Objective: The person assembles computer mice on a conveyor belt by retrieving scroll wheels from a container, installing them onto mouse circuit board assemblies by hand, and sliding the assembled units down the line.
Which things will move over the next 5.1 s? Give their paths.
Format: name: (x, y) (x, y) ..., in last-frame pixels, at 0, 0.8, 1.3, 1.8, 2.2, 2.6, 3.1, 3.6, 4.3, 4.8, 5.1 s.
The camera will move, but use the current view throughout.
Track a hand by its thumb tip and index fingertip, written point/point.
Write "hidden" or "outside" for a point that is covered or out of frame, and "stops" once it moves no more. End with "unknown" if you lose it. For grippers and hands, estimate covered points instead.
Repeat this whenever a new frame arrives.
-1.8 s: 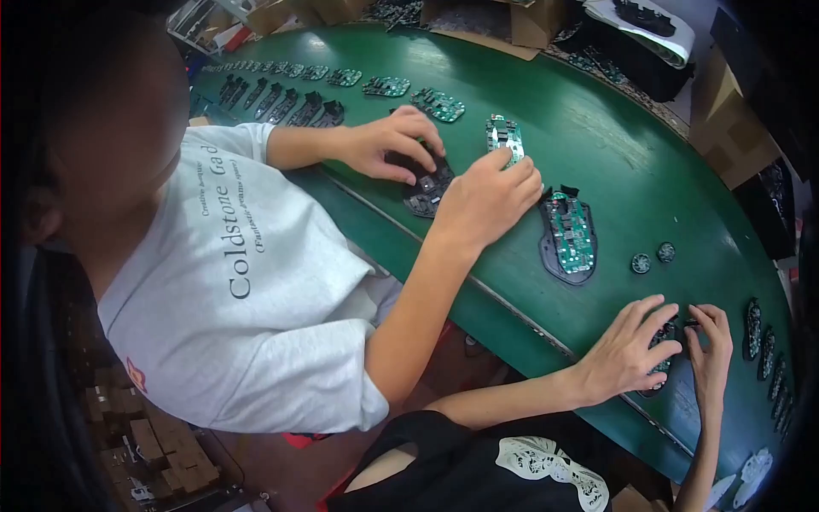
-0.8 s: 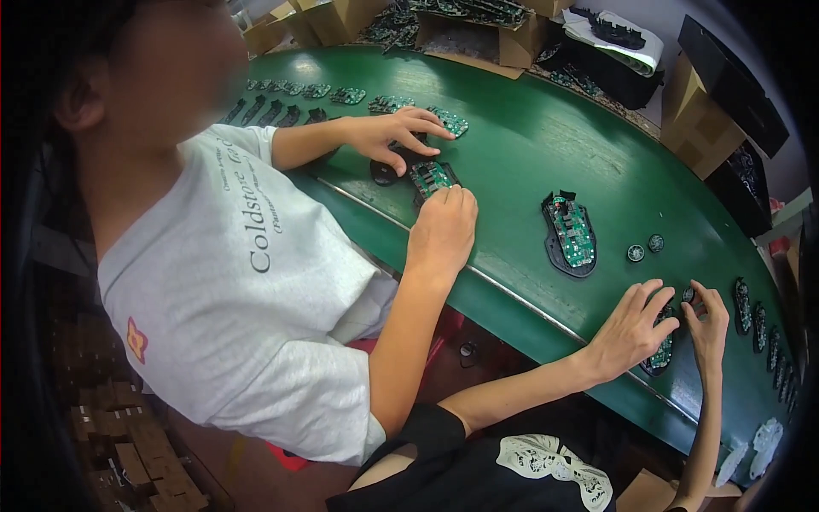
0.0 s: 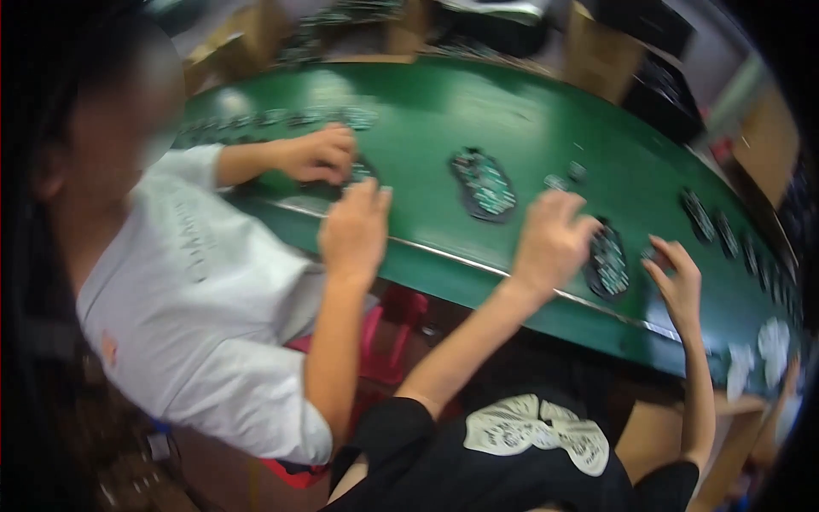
black mouse base with green circuit board: (605, 259) (608, 265) (615, 265) (616, 262) (617, 263) (607, 270) (608, 263) (631, 271) (640, 275) stops
black and silver scroll wheel: (650, 253) (605, 256) (603, 268) (606, 273) (576, 302) stops
left hand: (578, 237)/(590, 223) (592, 307)/(616, 269) (595, 303)/(617, 267) (595, 299)/(614, 263) (593, 309)/(617, 264) (579, 308)/(607, 275) (587, 301)/(609, 271) (640, 304)/(651, 256) (328, 345)/(271, 198) (343, 315)/(272, 186) (575, 247)/(580, 215)
right hand: (646, 268)/(650, 241) (617, 254)/(615, 220) (623, 251)/(614, 218) (622, 253)/(612, 216) (636, 252)/(624, 216) (627, 303)/(633, 285) (622, 291)/(628, 279) (644, 316)/(648, 291) (652, 297)/(652, 289) stops

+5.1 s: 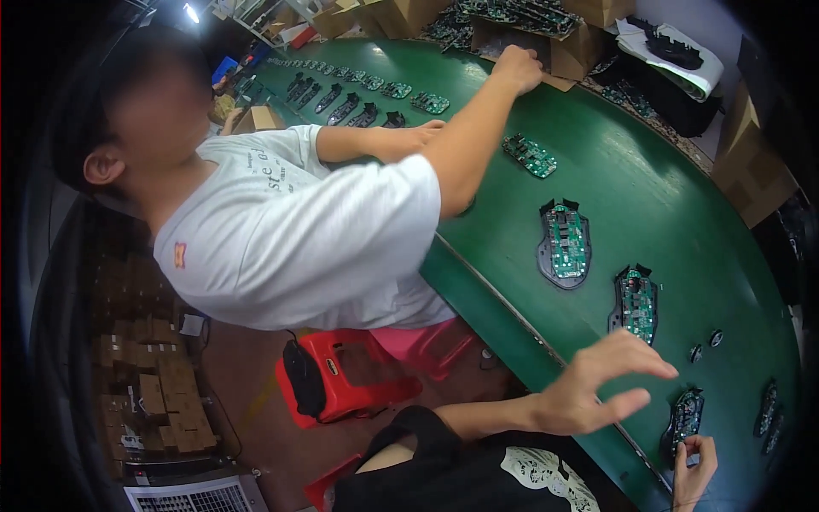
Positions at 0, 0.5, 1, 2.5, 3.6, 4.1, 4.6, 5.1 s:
black mouse base with green circuit board: (685, 421) (688, 426) (684, 429) (690, 428) (771, 367) stops
black mouse base with green circuit board: (635, 307) (635, 307) (635, 307) (635, 307) (642, 328) (662, 389) (668, 399) (671, 400)
black and silver scroll wheel: (715, 338) (715, 338) (715, 338) (715, 338) (724, 332) (695, 386) (679, 375) (681, 379)
left hand: (634, 405)/(658, 376) (657, 445)/(687, 426) (660, 426)/(684, 415) (636, 384)/(658, 388) (609, 362)/(657, 318) (612, 412)/(661, 389) (629, 418)/(664, 400) (639, 412)/(662, 402)
right hand: (679, 449)/(685, 441) (683, 448)/(685, 442) (679, 453)/(681, 443) (669, 467)/(677, 455) (719, 342)/(732, 327) (699, 395)/(703, 375) (677, 396)/(682, 365) (684, 405)/(690, 369)

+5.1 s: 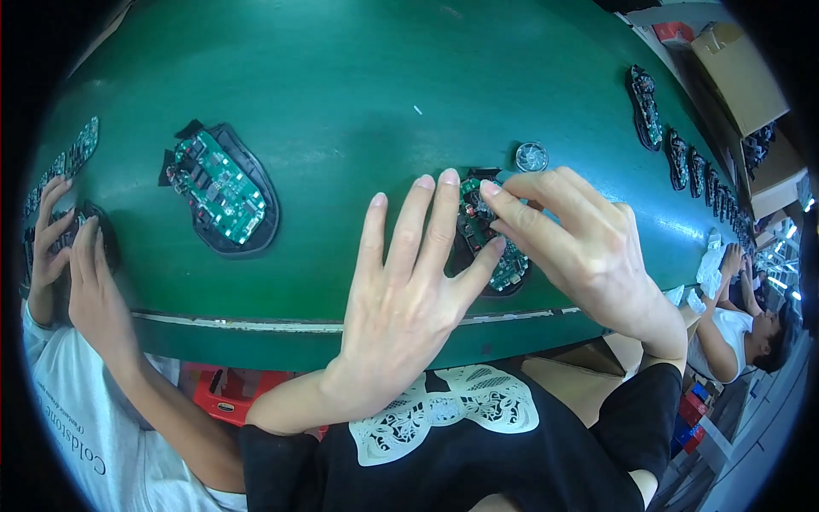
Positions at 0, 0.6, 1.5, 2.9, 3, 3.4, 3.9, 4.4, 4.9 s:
black mouse base with green circuit board: (491, 234) (518, 247) (511, 230) (517, 242) (520, 243) (523, 243) (604, 107) (619, 104) (619, 104)
black mouse base with green circuit board: (221, 188) (221, 188) (221, 188) (221, 188) (221, 188) (221, 188) (221, 188) (310, 183) (497, 232)
black and silver scroll wheel: (484, 207) hidden hidden (508, 225) (508, 225) (508, 225) (508, 225) hidden hidden
black and silver scroll wheel: (531, 157) (531, 157) (531, 157) (531, 157) (531, 157) (531, 157) (642, 197) (606, 189) (523, 185)
left hand: (453, 278)/(481, 242) (501, 268)/(500, 247) (508, 265)/(502, 243) (459, 289)/(515, 256) (461, 291)/(516, 257) (472, 291)/(519, 253) (555, 116)/(594, 93) (309, 244)/(303, 121) (471, 304)/(517, 214)
right hand: (519, 231)/(489, 185) (548, 236)/(525, 208) (569, 238)/(558, 224) (538, 275)/(550, 272) (545, 283)/(554, 272) (578, 211)/(579, 179) (647, 210)/(649, 185) (615, 214)/(608, 177) (544, 204)/(533, 164)

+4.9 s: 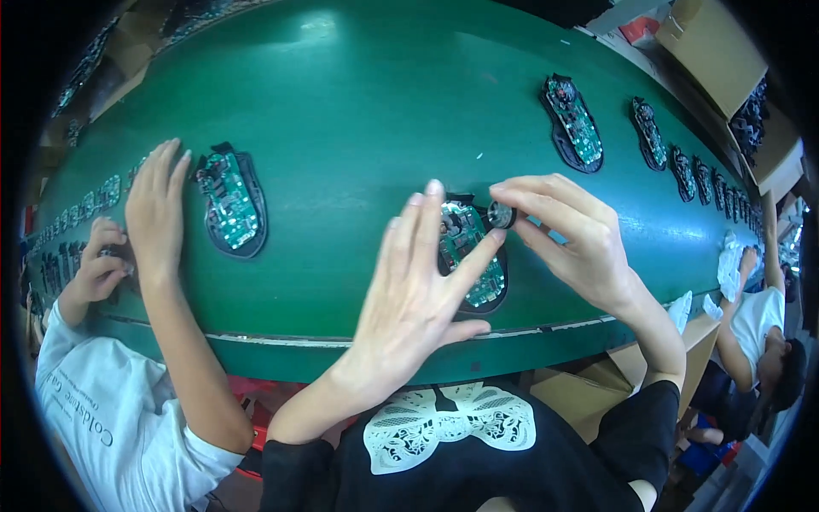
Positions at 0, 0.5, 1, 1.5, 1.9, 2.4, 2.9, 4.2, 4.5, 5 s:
black mouse base with green circuit board: (471, 253) (476, 261) (478, 258) (475, 257) (464, 273) (469, 274) (509, 253) (525, 239) (524, 234) (535, 246)
black and silver scroll wheel: (500, 214) (474, 243) (480, 246) (476, 236) (452, 277) stops
left hand: (466, 321)/(492, 238) (446, 314)/(474, 266) (446, 312)/(472, 265) (441, 314)/(474, 263) (432, 332)/(463, 284) (442, 331)/(466, 289) (500, 316)/(515, 272) (140, 409)/(81, 414) (167, 394)/(68, 408) (487, 290)/(500, 264)
right hand: (514, 227)/(495, 194) (492, 249)/(454, 205) (495, 249)/(463, 203) (497, 266)/(470, 225) (516, 278)/(513, 264) (494, 308)/(499, 296) (534, 290)/(543, 285) (537, 270)/(549, 260) (533, 266)/(548, 256) (556, 274)/(562, 270)

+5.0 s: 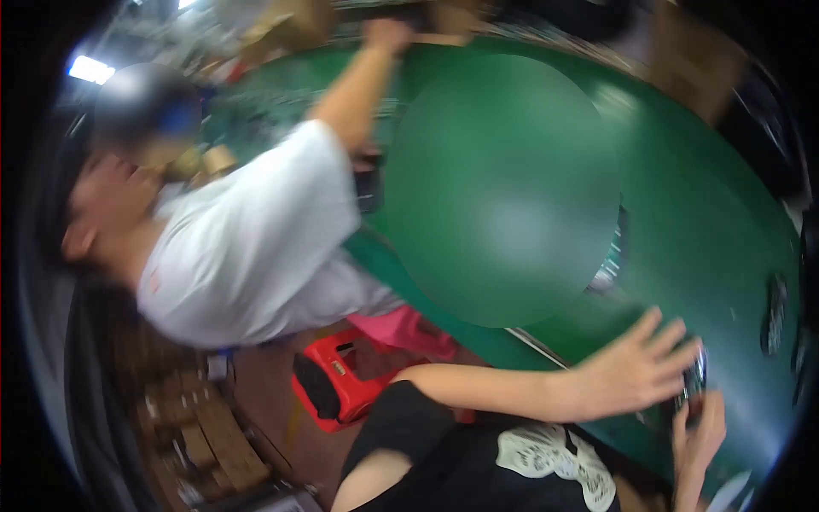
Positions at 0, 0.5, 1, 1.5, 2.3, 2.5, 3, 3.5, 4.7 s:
black mouse base with green circuit board: (690, 380) (691, 379) (690, 378) (694, 382) (698, 386) (700, 382) (747, 302) (773, 285) (773, 285)
left hand: (651, 394)/(670, 380) (655, 376)/(690, 385) (642, 379)/(690, 385) (642, 383)/(693, 390) (669, 354)/(713, 343) (674, 326)/(711, 312) (655, 320)/(692, 302) (563, 493)/(576, 471) (591, 283)/(591, 288)
right hand: (686, 410)/(693, 408) (692, 416)/(701, 412) (692, 410)/(704, 410) (694, 410)/(707, 410) (693, 422)/(705, 404) (693, 426)/(706, 405) (731, 352)/(746, 324) unknown

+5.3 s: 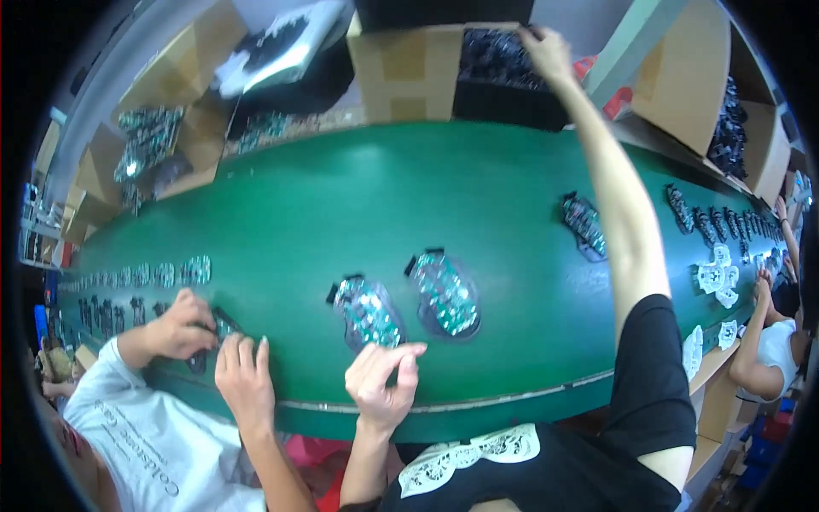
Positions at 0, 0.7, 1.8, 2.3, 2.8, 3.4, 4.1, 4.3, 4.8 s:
black mouse base with green circuit board: (444, 294) (444, 294) (452, 292) (510, 330) (511, 329) (517, 327) (508, 342) stops
handful of scroll wheels: (530, 32) (374, 224) (398, 249) stops
black and silver scroll wheel: hidden hidden (523, 241) (514, 313) (505, 311) (513, 309) (492, 339) stops
left hand: (406, 354)/(412, 350) (357, 359)/(333, 337) (455, 344)/(464, 296) (487, 371)/(508, 334) (498, 362)/(509, 336) (505, 359)/(514, 331) (487, 379)/(510, 358) stops
right hand: (511, 29)/(522, 29) (365, 245)/(364, 217) (515, 240)/(514, 222) (514, 324)/(513, 297) (524, 328)/(503, 298) (542, 333)/(516, 305) (539, 368)/(537, 356) (534, 372)/(532, 360) (532, 364)/(538, 361)

